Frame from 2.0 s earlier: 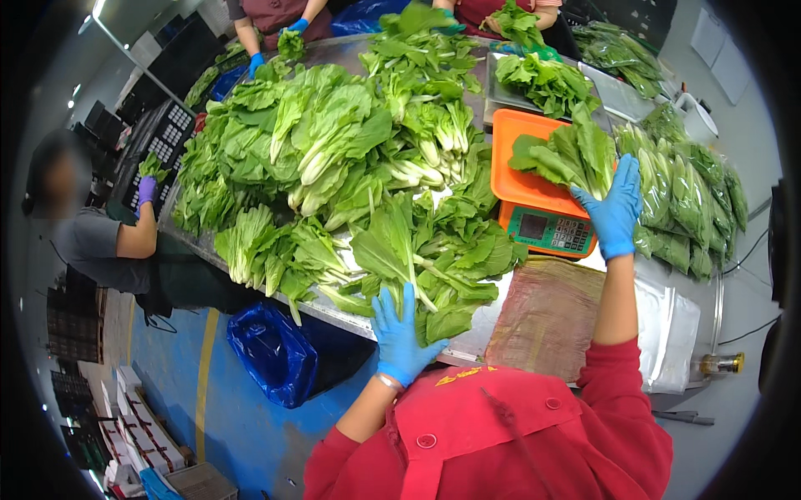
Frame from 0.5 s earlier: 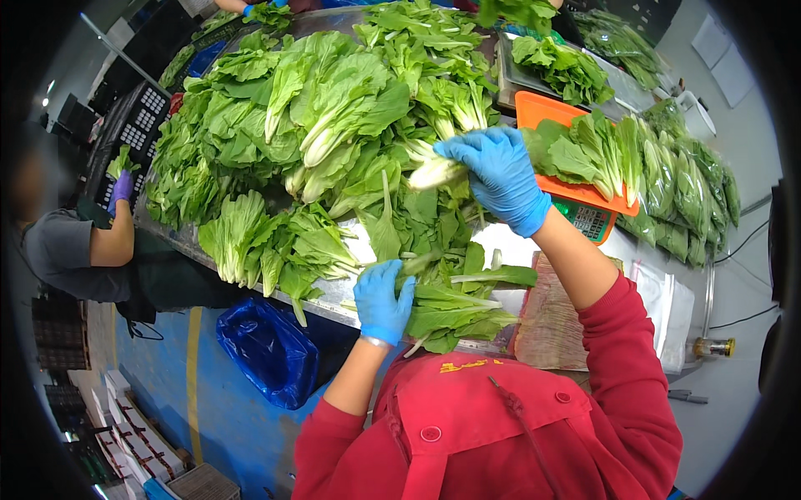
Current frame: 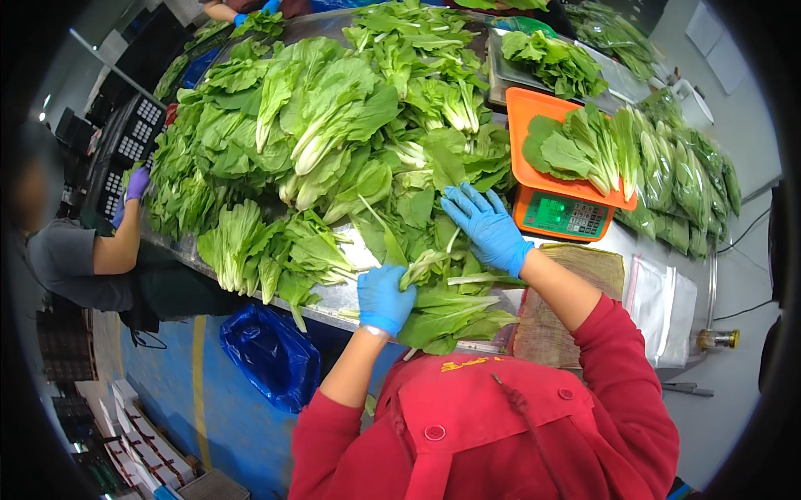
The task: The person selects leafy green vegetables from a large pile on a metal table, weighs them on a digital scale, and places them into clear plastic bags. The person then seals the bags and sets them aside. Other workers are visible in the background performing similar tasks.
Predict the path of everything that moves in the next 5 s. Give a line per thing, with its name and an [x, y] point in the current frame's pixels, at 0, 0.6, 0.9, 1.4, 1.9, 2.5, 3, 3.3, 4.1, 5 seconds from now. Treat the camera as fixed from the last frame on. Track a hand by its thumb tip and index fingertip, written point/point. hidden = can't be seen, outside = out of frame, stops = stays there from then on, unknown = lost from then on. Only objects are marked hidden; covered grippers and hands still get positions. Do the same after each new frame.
bok choy head: hidden hidden [409, 180] [428, 195] [425, 221] [348, 279] [334, 330] [320, 317] [321, 308] [316, 302]
small bok choy sprig: hidden hidden hidden hidden hidden hidden [365, 247] [367, 240] [339, 266] [335, 268]
small bok choy sprig: hidden hidden hidden hidden hidden hidden hidden hidden [413, 196] [426, 209]
left hand: [411, 286]/[407, 275] [431, 335]/[430, 294] [432, 332]/[433, 291] [447, 321]/[442, 276] [419, 277]/[415, 261] [386, 295]/[382, 272] [368, 312]/[373, 295] [358, 304]/[363, 294] [367, 296]/[380, 292] [373, 294]/[374, 273]
right hand: [475, 231]/[444, 198] [415, 181]/[399, 172] [427, 105]/[421, 83] [443, 238]/[458, 196] [436, 271]/[440, 236] [397, 294]/[390, 271] [426, 255]/[423, 248] [398, 259]/[398, 242] [379, 285]/[375, 274] [414, 252]/[420, 242]

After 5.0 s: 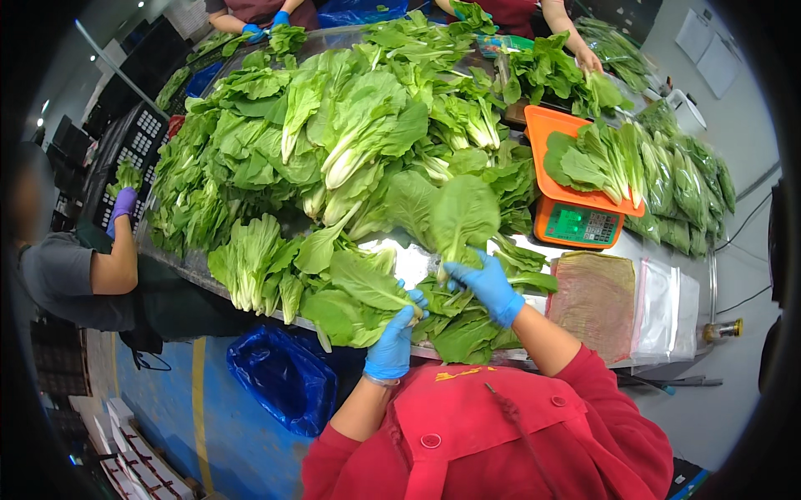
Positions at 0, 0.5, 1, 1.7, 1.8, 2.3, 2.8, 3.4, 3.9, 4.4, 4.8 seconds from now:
bok choy head: [348, 319] [341, 305] [339, 305] [323, 298] [340, 291] [386, 272] [452, 219] [592, 153] [603, 151] stops
small bok choy sprig: [461, 222] [375, 279] [371, 277] [346, 281] [367, 274] hidden hidden hidden hidden hidden hidden
small bok choy head: hidden hidden [425, 207] [453, 199] [453, 216] [402, 277] hidden hidden hidden hidden hidden
large bok choy head: hidden hidden hidden hidden hidden hidden hidden hidden [478, 189] [453, 198] [449, 219]
left hand: [408, 308]/[406, 288] [390, 296]/[393, 279] [376, 296]/[389, 285] [364, 302]/[376, 288] [378, 298]/[392, 285] [412, 292]/[416, 274] [448, 289]/[464, 263] [471, 344]/[472, 298] [479, 339]/[477, 294] [447, 332]/[443, 304] [414, 310]/[420, 305]
right hand: [448, 266]/[450, 256] [430, 323]/[423, 283] [436, 299]/[432, 288] [452, 239]/[453, 217] [462, 249]/[461, 224] [449, 301]/[442, 259] [480, 266]/[485, 226] [597, 187]/[624, 156] [497, 206]/[482, 174] [491, 197]/[466, 182] [483, 203]/[488, 196]

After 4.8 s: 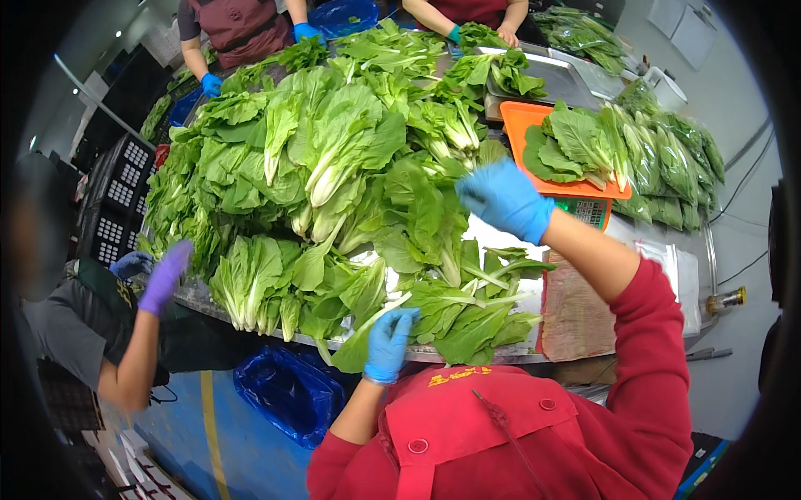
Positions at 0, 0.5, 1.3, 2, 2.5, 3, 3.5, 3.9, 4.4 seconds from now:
large bok choy head: [432, 225] [430, 214] [416, 239] [392, 259] [299, 308] [272, 376] [323, 314] [308, 285] [491, 184]
small bok choy sprig: hidden hidden hidden hidden [359, 276] [352, 289] [355, 306] hidden hidden
left hand: [409, 318]/[415, 312] [430, 298]/[435, 284] [422, 294]/[424, 289] [431, 313]/[425, 295] [357, 312]/[352, 291] [339, 351]/[325, 346] [394, 318]/[389, 303] [373, 300]/[373, 280] [512, 203]/[509, 205]
right hand: [464, 206]/[468, 198] [456, 264]/[461, 247] [441, 300]/[438, 290] [440, 311]/[435, 301] [465, 281]/[447, 282] [391, 266]/[377, 255] [401, 315]/[391, 303] [435, 307]/[431, 310] [634, 188]/[629, 179]

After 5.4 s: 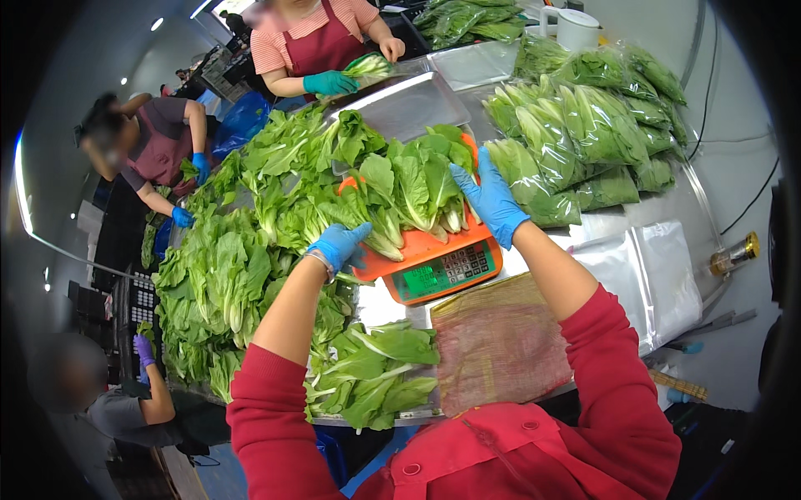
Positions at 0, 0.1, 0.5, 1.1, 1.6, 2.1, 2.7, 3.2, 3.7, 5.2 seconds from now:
small bok choy head: hidden hidden hidden hidden [274, 391] [281, 381] [277, 387] [320, 271] [377, 179] [374, 190]
left hand: [375, 224]/[363, 242] [372, 220]/[365, 226] [376, 216]/[351, 231] [356, 385]/[356, 386] [272, 406]/[261, 407] [284, 398]/[281, 401] [293, 406]/[293, 394] [339, 388]/[338, 364] [353, 402]/[356, 386] [381, 420]/[368, 402]
right hand: [448, 172]/[482, 149] [427, 188]/[462, 159] [454, 183]/[475, 166] [409, 354]/[400, 343] [391, 373]/[382, 364] [313, 390]/[295, 383] [322, 398]/[307, 382] [329, 317]/[332, 295] [390, 244]/[387, 214] [356, 381]/[348, 379]

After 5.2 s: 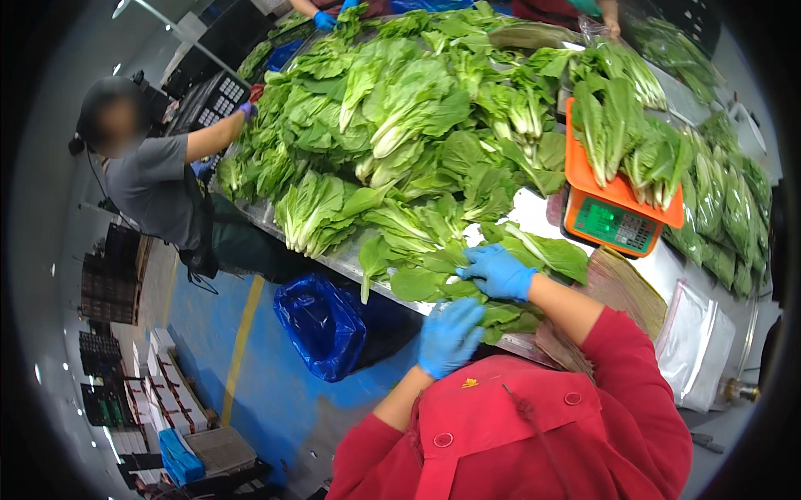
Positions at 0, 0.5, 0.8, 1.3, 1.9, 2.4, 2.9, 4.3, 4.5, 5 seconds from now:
pile of loose leaves: [494, 281] [494, 281] [494, 281] [494, 281] [494, 281] [494, 281] [494, 281] [499, 283] [506, 289] [516, 279]
bok choy head: [407, 222] [403, 216] [408, 205] [386, 235] [412, 237] [406, 252] [640, 114] [606, 123] stops
left hand: [477, 332]/[475, 306] [399, 280]/[374, 257] [401, 277]/[371, 255] [426, 271]/[429, 261] [448, 274]/[449, 266] [459, 272]/[456, 257] [487, 280]/[487, 262] [501, 338]/[494, 272] [500, 329]/[506, 261] [498, 286]/[513, 251]
right hand: [471, 279]/[461, 273] [437, 242]/[433, 223] [449, 235]/[445, 232] [434, 281]/[430, 271] [451, 282]/[451, 268] [507, 254]/[506, 247] [646, 210]/[641, 191] [516, 270]/[529, 229] [505, 302]/[505, 268] [536, 300]/[535, 253]

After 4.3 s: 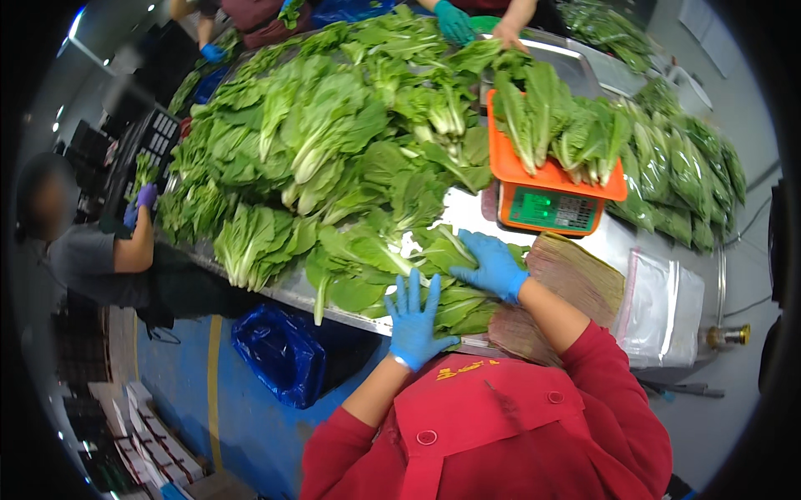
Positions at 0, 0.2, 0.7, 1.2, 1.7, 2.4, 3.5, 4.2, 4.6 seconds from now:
pile of loose leaves: [444, 285] [451, 289] [458, 278] [471, 238] [266, 313] [272, 335] hidden hidden hidden
leafy bok choy head: [369, 247] [369, 247] [369, 247] [369, 247] [369, 247] [370, 251] [406, 235] [403, 248] [438, 146]
left hand: [455, 339]/[434, 278] [452, 331]/[445, 264] [442, 289]/[451, 252] [500, 264]/[461, 210] [276, 314]/[273, 303] [280, 332]/[262, 329] [390, 295]/[378, 298] [436, 270]/[443, 267] [488, 187]/[487, 194]
right hand: [457, 271]/[465, 228] [452, 304]/[445, 270] [484, 297]/[474, 251] [483, 262]/[491, 223] [372, 324]/[336, 282] [392, 277]/[385, 264] [435, 259]/[428, 266] [478, 270]/[463, 272] [532, 317]/[566, 275]

